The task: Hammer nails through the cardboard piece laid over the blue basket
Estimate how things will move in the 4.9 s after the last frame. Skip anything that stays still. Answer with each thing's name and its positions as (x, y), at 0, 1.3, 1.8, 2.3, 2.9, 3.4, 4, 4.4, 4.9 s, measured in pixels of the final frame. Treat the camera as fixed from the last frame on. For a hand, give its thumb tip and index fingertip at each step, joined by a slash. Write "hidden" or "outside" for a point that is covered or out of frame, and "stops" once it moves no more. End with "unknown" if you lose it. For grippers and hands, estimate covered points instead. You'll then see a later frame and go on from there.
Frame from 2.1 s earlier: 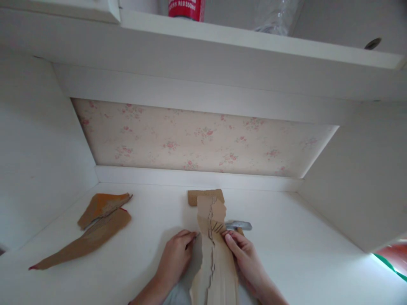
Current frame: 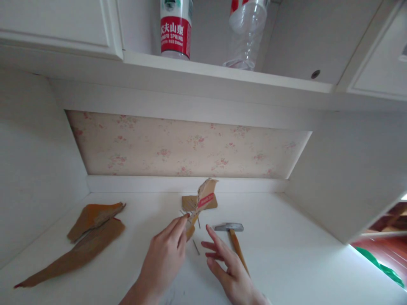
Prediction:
large torn cardboard piece with red stripe: (196, 216) (203, 259) (203, 260) (204, 259) (197, 260) (197, 262) (198, 264) (198, 263) (196, 267)
left hand: (184, 231)/(193, 219) (197, 245)/(201, 235) (197, 248)/(202, 242) (197, 244)/(202, 238) (190, 233)/(194, 243) (196, 237)/(195, 249) (197, 241)/(197, 251) (195, 236)/(199, 248) (196, 239)/(197, 247)
right hand: (210, 259)/(209, 231) (207, 258)/(205, 232) (207, 259)/(204, 234) (211, 250)/(208, 234) (191, 243)/(186, 241) (196, 244)/(193, 248) (193, 249)/(189, 245) (195, 247)/(194, 248) (202, 244)/(198, 246)

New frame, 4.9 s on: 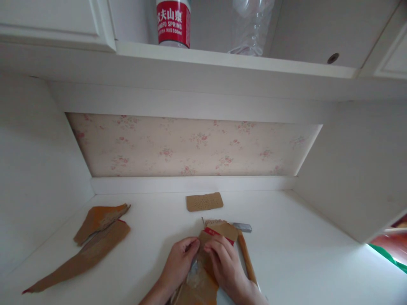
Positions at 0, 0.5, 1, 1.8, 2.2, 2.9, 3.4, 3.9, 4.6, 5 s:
large torn cardboard piece with red stripe: (203, 271) (199, 252) (206, 259) (207, 264) (206, 266) (203, 266) (207, 269) stops
small bunch of steel nails: hidden hidden (197, 229) (205, 241) (203, 243) (201, 241) (204, 246) (205, 246) hidden hidden
left hand: (203, 241)/(204, 249) (186, 229)/(186, 226) (194, 235)/(196, 230) (201, 245)/(196, 223) (205, 251)/(200, 229) (202, 250)/(200, 228) (206, 255)/(203, 229) stops
right hand: (210, 247)/(205, 249) (219, 227)/(217, 234) (216, 230)/(212, 229) (205, 247)/(198, 250) (206, 248)/(198, 253) (202, 255)/(195, 252) (203, 258)/(196, 252) (203, 257)/(197, 245) (204, 247)/(201, 252) (205, 245)/(201, 255)

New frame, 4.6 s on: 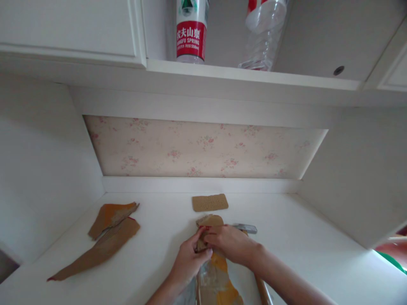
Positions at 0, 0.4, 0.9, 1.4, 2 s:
small bunch of steel nails: hidden hidden (223, 225) (223, 245) hidden
left hand: (214, 252)/(209, 227) (214, 250)/(211, 228) (212, 244)/(204, 224) (206, 239)/(197, 221) (211, 245)/(203, 222)
right hand: (211, 246)/(208, 250) (213, 244)/(209, 253) (229, 222)/(228, 233) (224, 249)/(218, 254) (211, 239)/(207, 241)

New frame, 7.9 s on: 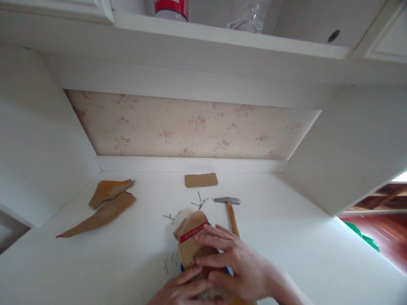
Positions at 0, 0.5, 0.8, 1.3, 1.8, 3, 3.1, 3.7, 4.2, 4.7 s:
large torn cardboard piece with red stripe: (202, 264) (198, 279) (193, 276) (199, 258) (203, 248) (202, 249) (202, 250) (203, 251) (209, 256) (207, 248)
left hand: outside/(220, 302) (176, 300)/(193, 295) unknown
right hand: (212, 280)/(195, 260) outside/(199, 271) (180, 303)/(201, 265) (206, 276)/(204, 252) (214, 267)/(211, 244) (214, 272)/(213, 253) (214, 272)/(213, 253) (214, 273)/(212, 253) (223, 276)/(218, 249) (221, 272)/(216, 252)

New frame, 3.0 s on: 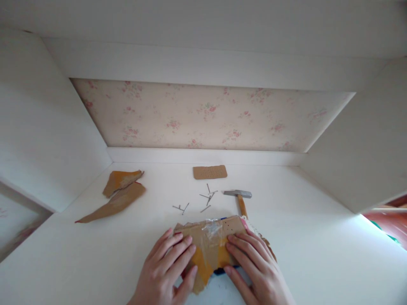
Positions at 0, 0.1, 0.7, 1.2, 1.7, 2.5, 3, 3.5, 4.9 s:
large torn cardboard piece with red stripe: (214, 243) (215, 244) (216, 245) (222, 251) (220, 242) (219, 243) (219, 243) (219, 245) (217, 247)
single steel nail: (208, 188) (208, 188) (208, 188) (208, 188) (208, 188) (208, 188) hidden hidden (208, 238)
left hand: (188, 263)/(198, 248) (189, 264)/(200, 249) (209, 278)/(211, 254) (198, 280)/(211, 271) (194, 271)/(209, 263) (216, 266)/(214, 252) (206, 256)/(212, 251) (210, 257)/(212, 251) (195, 279)/(209, 259)
right hand: (228, 267)/(226, 248) (227, 266)/(226, 247) (228, 268)/(225, 248) (238, 271)/(232, 245) (235, 267)/(229, 246) (234, 224)/(225, 220) (206, 186)/(210, 186) unknown

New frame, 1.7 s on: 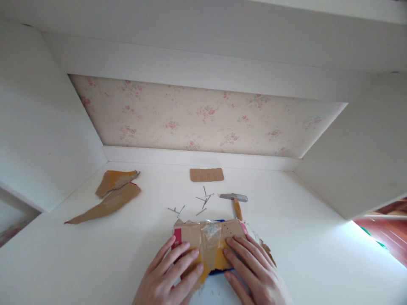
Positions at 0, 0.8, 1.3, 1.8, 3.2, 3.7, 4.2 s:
large torn cardboard piece with red stripe: (215, 247) (214, 247) (214, 247) (214, 249) (212, 251) (221, 250) (224, 251)
single steel nail: (205, 191) (205, 191) hidden hidden (204, 240) hidden hidden
left hand: (188, 276)/(203, 268) (210, 271)/(209, 256) (201, 260)/(207, 255) (205, 261)/(207, 255) (189, 285)/(203, 263) (208, 240)/(213, 233) (208, 246)/(210, 250)
right hand: (229, 272)/(224, 251) (229, 228)/(221, 224) (203, 188)/(207, 189) unknown

